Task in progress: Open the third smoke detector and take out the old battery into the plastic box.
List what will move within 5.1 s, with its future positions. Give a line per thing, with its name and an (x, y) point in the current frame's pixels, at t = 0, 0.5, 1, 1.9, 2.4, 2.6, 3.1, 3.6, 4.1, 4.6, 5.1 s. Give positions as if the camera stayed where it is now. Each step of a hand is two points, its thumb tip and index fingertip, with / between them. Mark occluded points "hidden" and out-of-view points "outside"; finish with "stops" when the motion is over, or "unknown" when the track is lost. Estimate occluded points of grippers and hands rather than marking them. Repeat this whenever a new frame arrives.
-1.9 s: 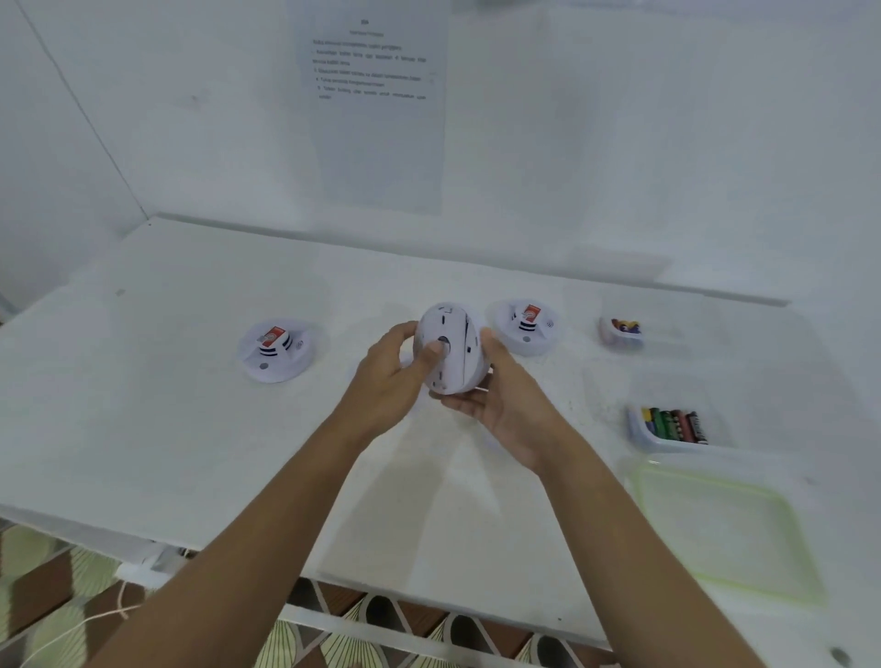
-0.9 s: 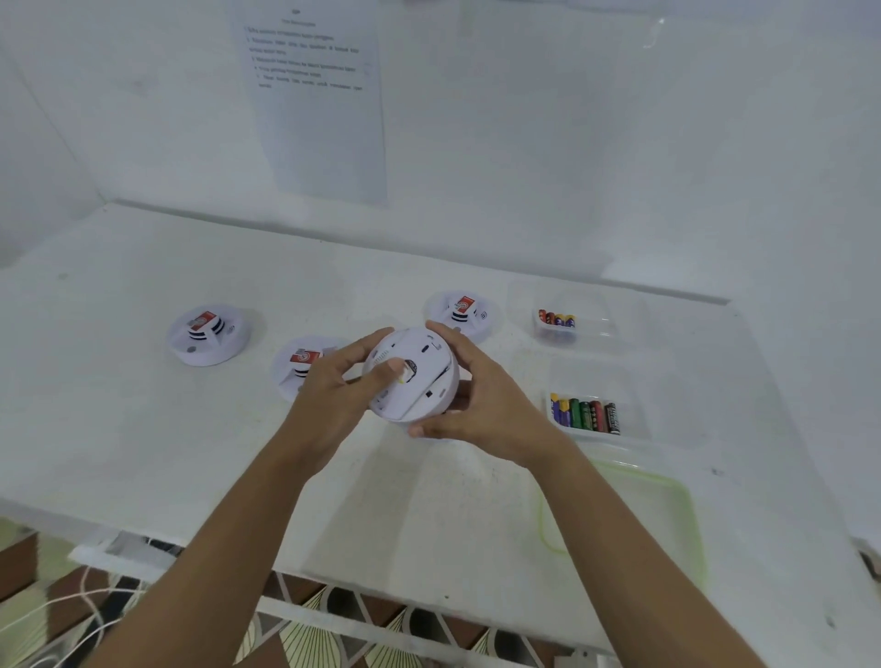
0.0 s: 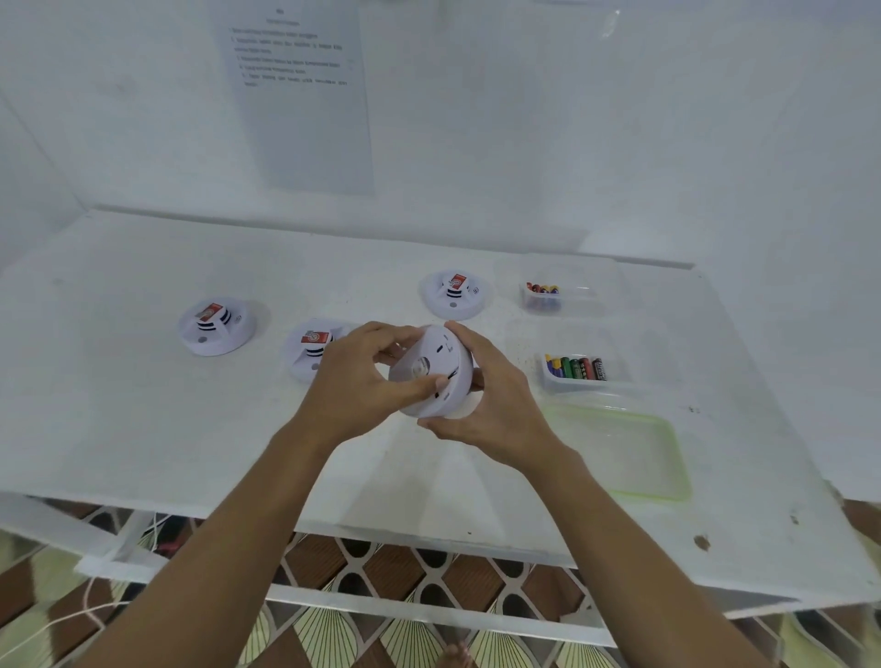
white round smoke detector: (438, 372) (429, 379) (449, 403) (551, 401) (547, 409) (561, 390) (586, 348) (596, 340) (607, 349) (622, 351) (627, 359)
white smoke detector lid: (425, 368) (413, 376) (402, 397) (460, 439) (483, 434) stops
black AA battery: hidden hidden (460, 388) (576, 392) (572, 393) (583, 365) (572, 331) (580, 329) (591, 335) (608, 343) (617, 351)
black AA battery: hidden hidden (449, 392) (561, 393) (555, 400) (566, 374) (572, 339) (583, 335) (590, 344) (604, 349) (610, 356)
left hand: (443, 381)/(424, 328) (432, 387)/(413, 348) (420, 411)/(404, 368) (465, 450)/(459, 407) (513, 357)/(530, 353) (533, 356)/(552, 358) (549, 341)/(551, 353) (556, 335)/(559, 351) (578, 331)/(592, 312) (589, 324)/(617, 324) (600, 322)/(616, 333)
right hand: (420, 416)/(447, 326) (410, 425)/(443, 333) (431, 452)/(464, 359) (525, 445)/(581, 369) (547, 467)/(558, 370) (580, 434)/(584, 348) (620, 363)/(612, 317) (590, 392)/(610, 305) (604, 398)/(607, 314) (625, 399)/(623, 313) (629, 406)/(628, 323)

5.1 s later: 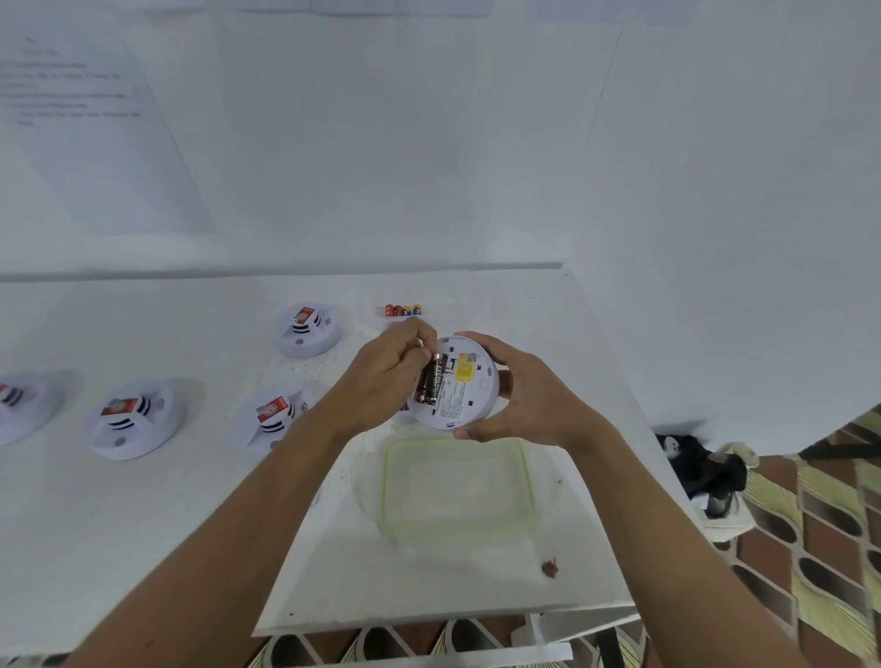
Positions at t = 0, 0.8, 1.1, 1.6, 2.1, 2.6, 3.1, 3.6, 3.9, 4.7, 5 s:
white round smoke detector: (454, 383) (531, 357) (537, 357) (532, 358) (535, 359) (528, 362) (529, 362) (524, 348) (524, 345) (540, 339) (528, 338)
black AA battery: (425, 380) (464, 370) (470, 392) (463, 394) stops
black AA battery: (436, 381) (511, 347) (516, 347) (509, 350) (510, 351) (499, 361) (500, 361) (494, 344) (491, 336) (476, 401) (474, 397)
left hand: (420, 347)/(432, 359) (465, 344)/(452, 350) (476, 372)/(465, 373) (469, 368)/(464, 365) (496, 365)/(510, 335) (487, 381)/(504, 366) (492, 373)/(497, 367) (492, 361)/(497, 337) (471, 336)/(488, 322) (492, 393)/(478, 379) (487, 398)/(480, 370)
right hand: (461, 434)/(452, 343) (522, 405)/(541, 322) (529, 403)/(545, 322) (529, 406)/(537, 323) (533, 407)/(535, 324) (535, 412)/(521, 331) (537, 407)/(518, 331) (524, 396)/(519, 318) (523, 392)/(525, 310) (535, 382)/(546, 308) (524, 382)/(533, 309)

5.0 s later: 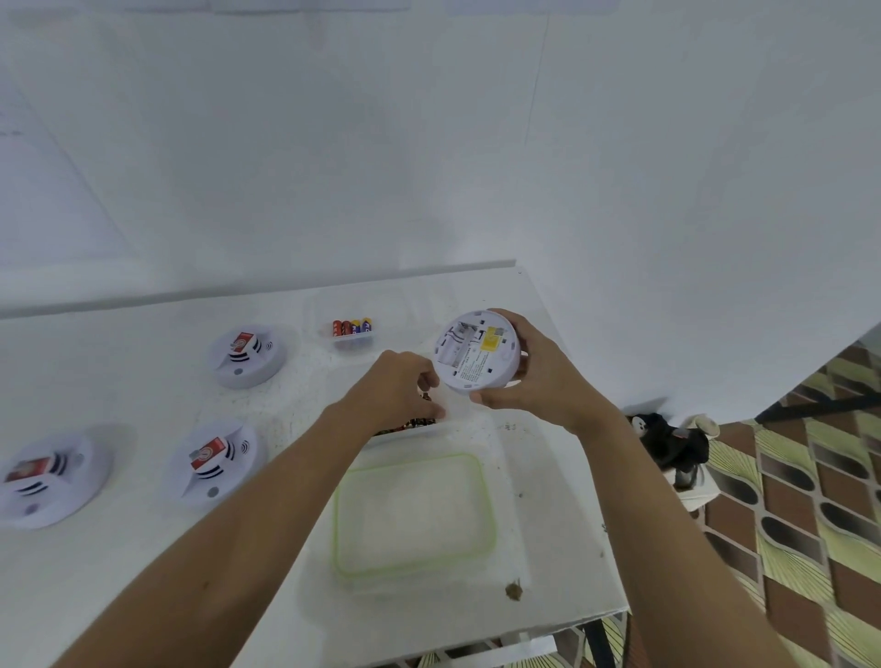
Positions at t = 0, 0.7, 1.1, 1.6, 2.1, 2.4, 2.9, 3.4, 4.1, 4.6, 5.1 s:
white round smoke detector: (476, 351) (462, 303) (452, 296) (445, 299) (437, 315) (423, 320) (407, 324) (407, 319) (432, 300) (429, 290) (433, 297)
blue and yellow AA battery: (368, 325) (368, 325) (364, 332) (377, 309) (396, 277) (396, 290) (388, 305) (390, 308) (422, 288) (420, 278) (425, 284)
left hand: (442, 414)/(434, 384) (367, 294)/(375, 293) (382, 330)/(364, 313) (375, 320)/(374, 308) (393, 278)/(379, 274) (392, 291)/(382, 287) (398, 294)/(407, 278) (395, 294)/(407, 294) (352, 285)/(364, 281) (365, 325)/(349, 318) (363, 328)/(360, 316)
right hand: (476, 398)/(479, 320) (442, 344)/(479, 283) (427, 332)/(473, 278) (420, 339)/(468, 280) (410, 357)/(457, 295) (405, 368)/(443, 298) (390, 375)/(424, 299) (385, 369)/(425, 294) (404, 345)/(454, 281) (398, 334)/(453, 275) (401, 338)/(456, 280)

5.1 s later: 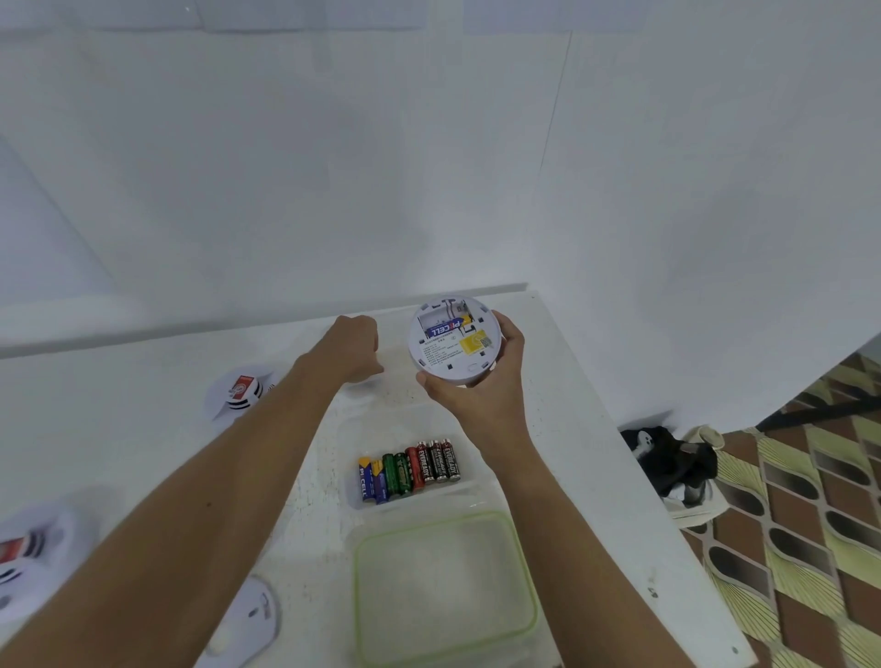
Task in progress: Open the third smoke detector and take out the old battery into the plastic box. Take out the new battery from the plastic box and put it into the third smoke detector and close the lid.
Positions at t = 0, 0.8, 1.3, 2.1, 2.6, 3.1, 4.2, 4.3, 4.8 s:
white round smoke detector: (456, 339) (451, 346) (436, 358) (427, 367) (435, 373) (405, 437) (250, 576) (246, 576) (179, 619)
white smoke detector lid: (240, 627) (240, 627) (240, 627) (240, 627) (240, 627) (240, 627) (166, 638) (129, 629) (118, 603)
blue and yellow AA battery: (447, 326) (444, 333) (426, 346) (418, 353) (424, 359) (392, 423) (235, 561) (230, 560) (127, 598)
blue and yellow AA battery: hidden (409, 316) (421, 336) (412, 340) (415, 348) (382, 411) (227, 542) (223, 543) hidden
left hand: (374, 366)/(369, 352) (409, 316)/(405, 311) (407, 336)/(414, 320) (395, 342)/(407, 358) (384, 340)/(393, 341) (313, 450)/(319, 435) outside/(162, 602) outside/(124, 594) outside/(123, 576)
right hand: (422, 386)/(479, 319) (420, 393)/(477, 324) (409, 410)/(461, 334) (402, 422)/(450, 340) (409, 431)/(457, 345) (385, 511)/(429, 401) outside/(278, 528) outside/(273, 528) outside/(187, 556)

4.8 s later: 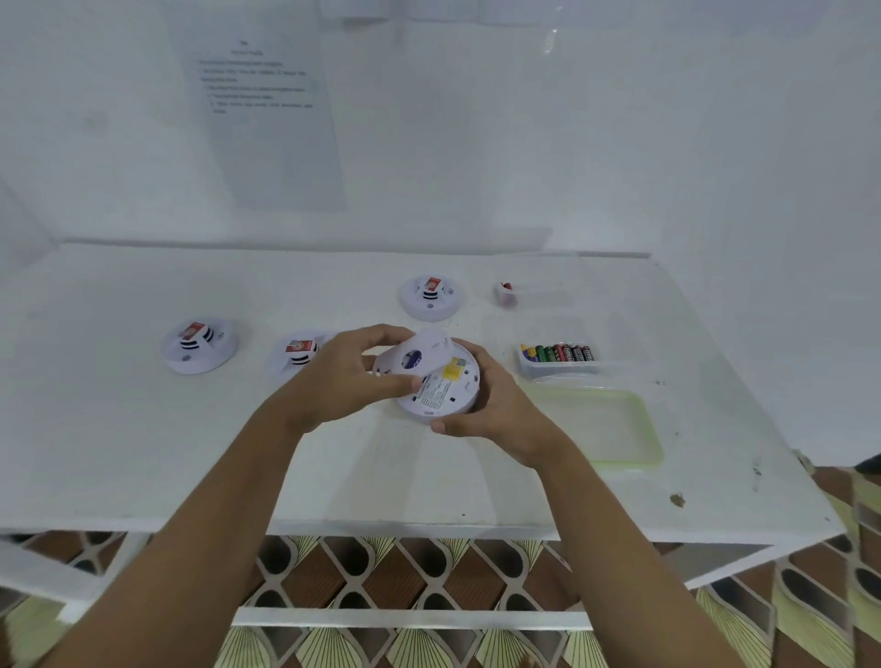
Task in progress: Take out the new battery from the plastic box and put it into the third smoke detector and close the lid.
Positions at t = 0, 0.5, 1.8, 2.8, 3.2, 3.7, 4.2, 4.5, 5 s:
white round smoke detector: (440, 379) (438, 353) (441, 345) (434, 347) (433, 339) (436, 344) (445, 338) (438, 346) (433, 350)
white smoke detector lid: (413, 357) (413, 342) (435, 337) (427, 341) (426, 331) (429, 337) (439, 326) (435, 332) (424, 342)
left hand: (423, 382)/(420, 340) (432, 358)/(410, 329) (450, 357)/(427, 312) (429, 371)/(422, 315) (432, 358)/(417, 307) (428, 369)/(421, 310) (398, 361)/(423, 331) (416, 372)/(419, 330) (435, 359)/(418, 316)
right hand: (433, 431)/(440, 350) (450, 387)/(459, 326) (439, 396)/(449, 311) (437, 399)/(442, 314) (434, 389)/(442, 305) (438, 395)/(441, 310) (441, 381)/(444, 314) (435, 355)/(435, 336) (430, 397)/(438, 317)

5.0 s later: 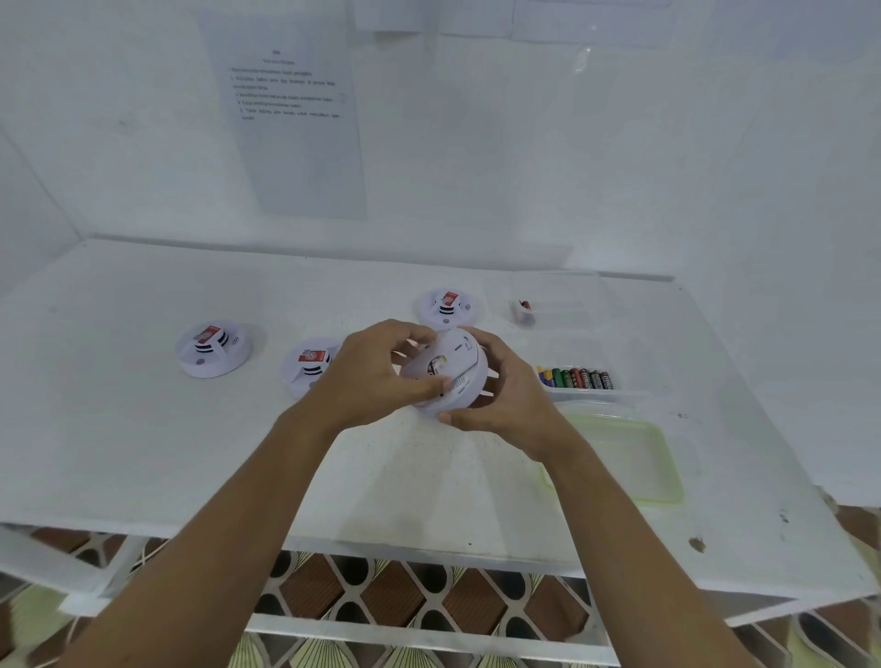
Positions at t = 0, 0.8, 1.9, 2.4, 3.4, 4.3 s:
white round smoke detector: (447, 370) (446, 360) (440, 342) (423, 353) (417, 356) (406, 356)
left hand: (449, 380)/(435, 335) (447, 381)/(444, 324) (422, 348)/(430, 331) (388, 327)/(406, 313) (422, 385)/(402, 312) (413, 383)/(390, 311)
right hand: (442, 419)/(454, 336) (445, 410)/(457, 321) (471, 336)/(449, 333) (447, 364)/(447, 326) (438, 374)/(446, 328) (427, 372)/(433, 328)

